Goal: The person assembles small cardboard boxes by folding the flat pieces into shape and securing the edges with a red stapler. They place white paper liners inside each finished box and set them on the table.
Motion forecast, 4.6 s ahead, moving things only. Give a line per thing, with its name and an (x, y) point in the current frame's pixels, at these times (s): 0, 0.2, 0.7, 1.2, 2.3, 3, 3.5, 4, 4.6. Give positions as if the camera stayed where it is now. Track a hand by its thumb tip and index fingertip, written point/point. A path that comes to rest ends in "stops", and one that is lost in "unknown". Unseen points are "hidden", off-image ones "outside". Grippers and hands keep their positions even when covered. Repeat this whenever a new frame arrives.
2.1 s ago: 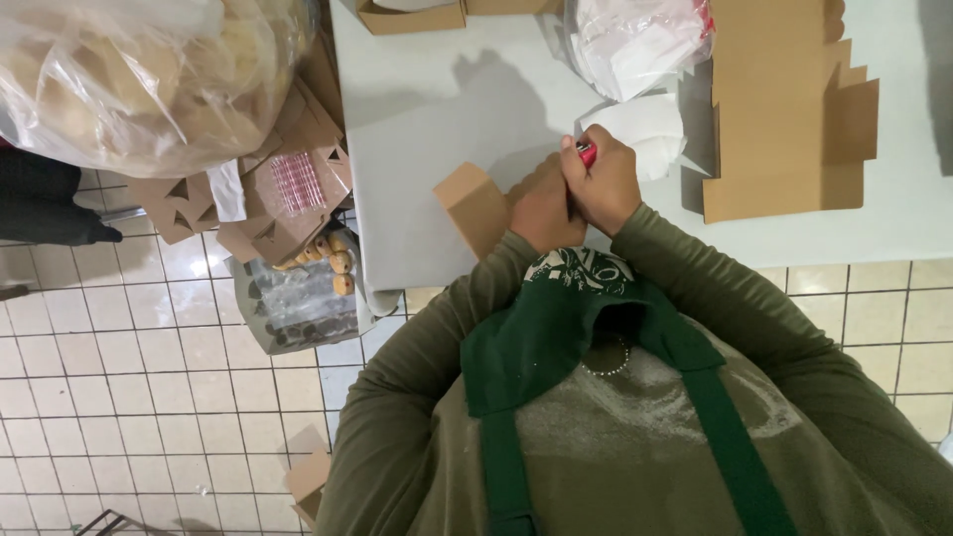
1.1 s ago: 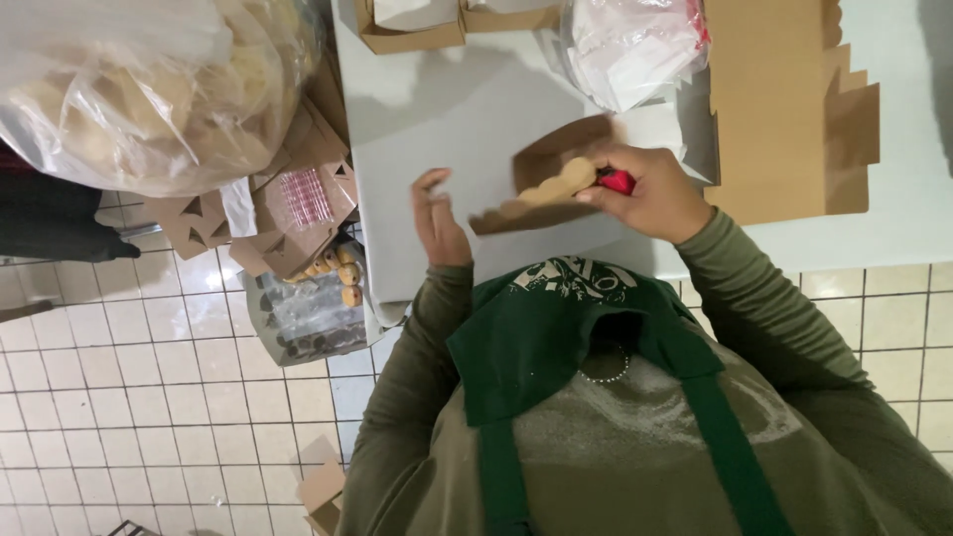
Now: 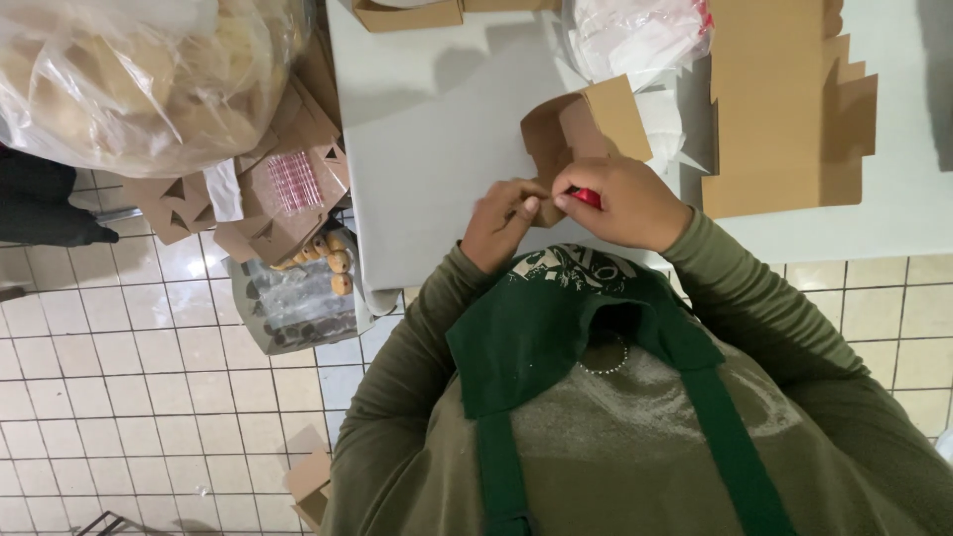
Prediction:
red stapler: (587, 198) (590, 195) (628, 188) (612, 184) (610, 215) (668, 200) stops
small brown cardboard box: (581, 149) (581, 147) (577, 150) (596, 153) (567, 118) (558, 135) (538, 170) (451, 147) (439, 124)
white paper liner: (660, 127) (660, 127) (660, 127) (660, 127) (660, 127) (660, 127) (660, 127) (646, 125) (505, 114)
left hand: (534, 202)/(546, 205) (542, 210)/(539, 214) (562, 210)/(553, 213) (590, 221)/(582, 219) (492, 228)/(491, 230) (476, 164)/(374, 60) (479, 173)/(486, 167) (398, 168)/(381, 157) (413, 133)/(400, 118)
right hand: (562, 208)/(564, 201) (567, 202)/(567, 191) (591, 156)/(594, 124) (591, 125)/(590, 137) (591, 212)/(618, 200) (581, 107)/(576, 115) (565, 136)/(546, 153) (646, 156)/(637, 134) (522, 158)/(519, 147)

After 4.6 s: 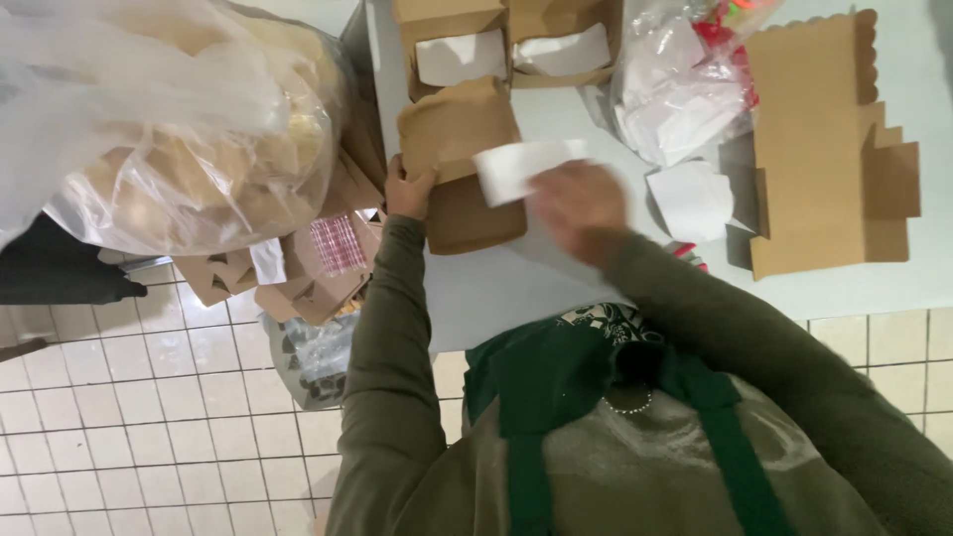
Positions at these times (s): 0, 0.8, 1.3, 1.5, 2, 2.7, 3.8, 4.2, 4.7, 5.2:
small brown cardboard box: (460, 167) (475, 127) stops
white paper liner: (527, 168) (489, 166) stops
scalloped brown cardboard box blank: (826, 149) (826, 149) (826, 149) (794, 140) (826, 112) outside (811, 132) (851, 130) (824, 184) (868, 195)
left hand: (431, 168)/(419, 154) (388, 203)/(339, 186) (490, 209)/(461, 183) (506, 216)/(479, 187) (689, 246)/(708, 212) (691, 180)/(694, 131) (698, 170)/(718, 132) (704, 173)/(721, 149) (665, 208)/(675, 199) (672, 204)/(678, 194)
right hand: (538, 196)/(535, 186) (754, 179)/(782, 172) (721, 189)/(725, 188) (716, 189)/(715, 196) (794, 162)/(796, 159) (926, 178)/(948, 146) (776, 213)/(780, 187) (781, 195)/(770, 170) (717, 220)/(718, 213) (716, 216)/(707, 211)

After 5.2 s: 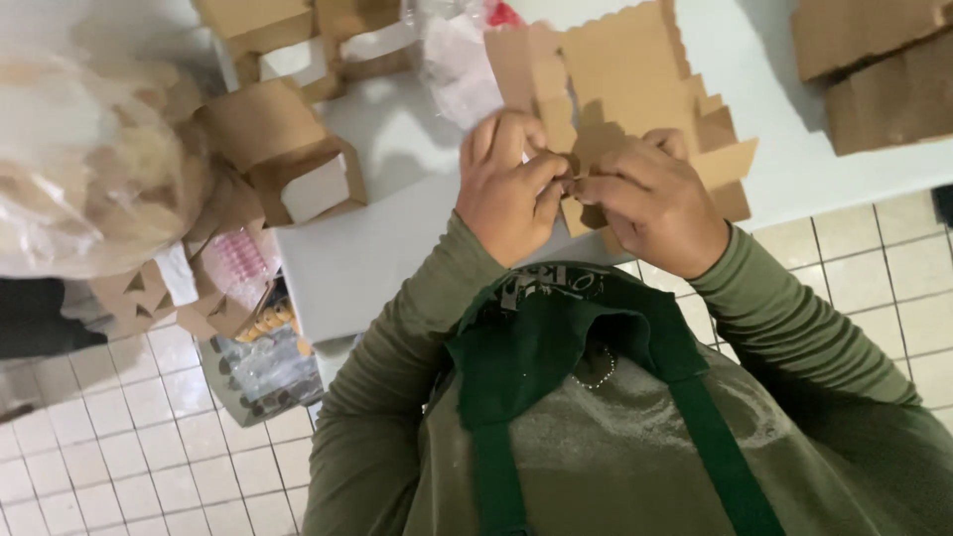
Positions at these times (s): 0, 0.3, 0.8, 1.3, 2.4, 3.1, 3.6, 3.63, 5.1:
red stapler: (553, 198) (553, 198) (553, 198) (553, 198) (477, 180) (472, 181) (662, 177) (660, 187) (597, 172)
scalloped brown cardboard box blank: (603, 149) (513, 168) (490, 213) (508, 217) (472, 201) (495, 195) (502, 216) (501, 214) (496, 195)
left hand: (558, 183)/(560, 172) (509, 202)/(513, 195) (487, 238)/(478, 232) (481, 232)/(478, 227) (484, 228)/(479, 219) (478, 244)/(478, 239) (481, 239)/(477, 228) (485, 238)/(480, 227) (543, 212)/(541, 212)
right hand: (601, 188)/(587, 184) (534, 208)/(532, 201) (513, 216)/(499, 213) (619, 109)/(610, 99) (470, 164)/(488, 173) (453, 174)/(467, 173) (626, 170)/(630, 135) (623, 182)/(624, 147) (627, 117)/(610, 129)

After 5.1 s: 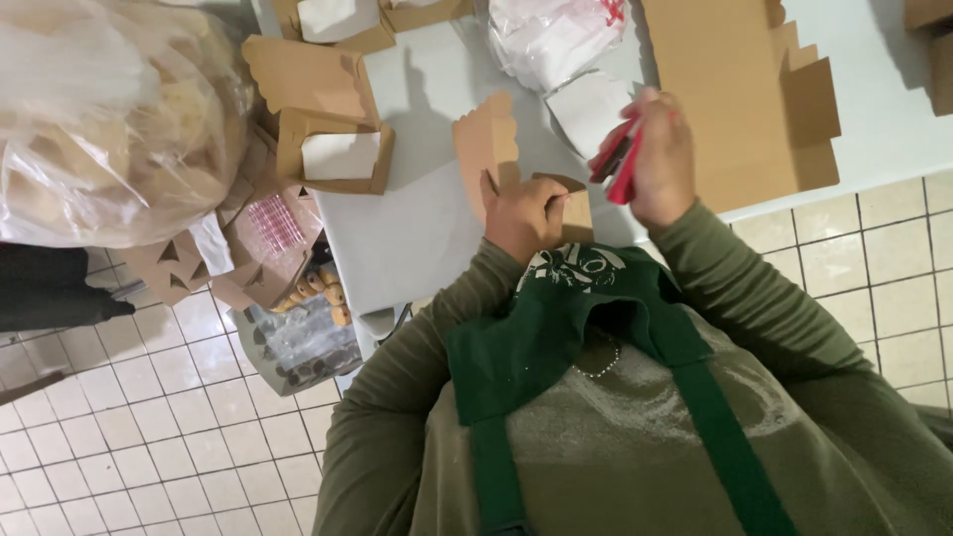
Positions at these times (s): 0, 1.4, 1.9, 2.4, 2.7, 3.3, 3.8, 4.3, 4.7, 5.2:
red stapler: (621, 155) (713, 158) (713, 158) (713, 158) (713, 158) (713, 158) (728, 135) (568, 211) (571, 210) (595, 182)
scalloped brown cardboard box blank: (514, 179) (528, 173) (542, 161) (525, 168) (526, 171) (559, 162) (567, 169) (551, 164) (530, 164) (538, 165)
left hand: (563, 196)/(560, 197) (426, 219)/(462, 202) (512, 208)/(510, 206) (469, 182)/(465, 204) (499, 192)/(482, 208) (533, 228)/(528, 220) (537, 228)/(533, 228) (537, 230)/(531, 227) (542, 232)/(534, 230) (550, 232)/(547, 222)
right hand: (655, 96)/(636, 108) (661, 136)/(625, 113) (565, 209)/(568, 185) (562, 214)/(561, 220) (566, 217)/(560, 220) (564, 202)/(567, 200) (711, 157)/(724, 132) (563, 210)/(558, 191) (572, 211)/(559, 198) (574, 192)/(575, 181)

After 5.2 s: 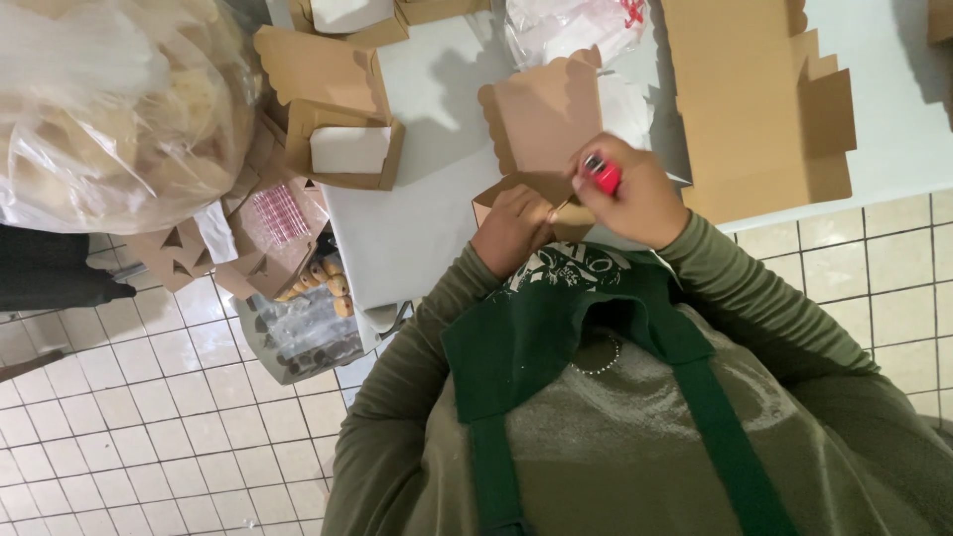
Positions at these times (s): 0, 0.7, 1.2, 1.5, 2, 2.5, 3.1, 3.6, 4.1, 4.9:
red stapler: (602, 174) (563, 153) (585, 163) (626, 170) (561, 194) (560, 192) (556, 170) (543, 169) (546, 165) (551, 156)
scalloped brown cardboard box blank: (542, 156) (543, 151) (522, 151) (517, 162) (501, 171) stops
left hand: (552, 225)/(550, 215) (554, 226)/(546, 209) (552, 223)/(540, 215) (494, 216)/(502, 197) (522, 226)/(514, 202) (524, 210)/(518, 208) (537, 210)/(530, 213) (529, 214)/(524, 215) (527, 212)/(524, 210) (536, 217)/(523, 222)
right hand: (578, 184)/(580, 173) (541, 145)/(552, 163) (554, 144)/(562, 145) (598, 182)/(597, 165) (545, 213)/(538, 194) (539, 211)/(545, 189) (554, 136)/(551, 137) (534, 138)/(530, 145) (541, 137)/(538, 140) (529, 142)/(534, 159)

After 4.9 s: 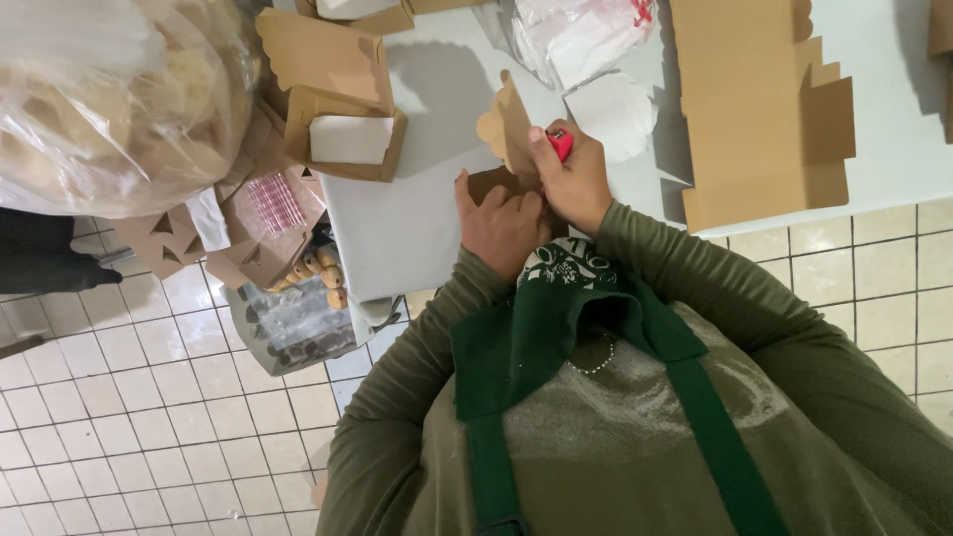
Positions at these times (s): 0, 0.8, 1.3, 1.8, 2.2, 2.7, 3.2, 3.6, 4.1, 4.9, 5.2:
red stapler: (558, 147) (583, 149) (590, 178) (619, 163) (599, 153) (596, 163) (596, 149) (592, 161) (738, 136) (739, 149) (739, 149)
scalloped brown cardboard box blank: (506, 164) (476, 168) (478, 192) (485, 195) (488, 192) (488, 191) (495, 195) (491, 200) (519, 190) (561, 185) (558, 182)
left hand: (539, 210)/(526, 214) (523, 197)/(523, 196) (542, 203)/(550, 188) (565, 208)/(558, 204) (575, 201)/(570, 189) (573, 198)/(565, 202) (600, 226)/(570, 158) (594, 215)/(578, 160) (498, 198)/(493, 181) (498, 196)/(497, 197) (482, 190)/(484, 199)
right hand: (535, 133)/(540, 151) (556, 155)/(564, 144) (569, 201)/(563, 175) (609, 126)/(608, 132) (584, 115)/(589, 126) (587, 115)/(590, 129) (571, 131)/(584, 135) (568, 149)/(580, 150) (714, 133)/(739, 123) (522, 220)/(529, 187) (533, 207)/(532, 196)

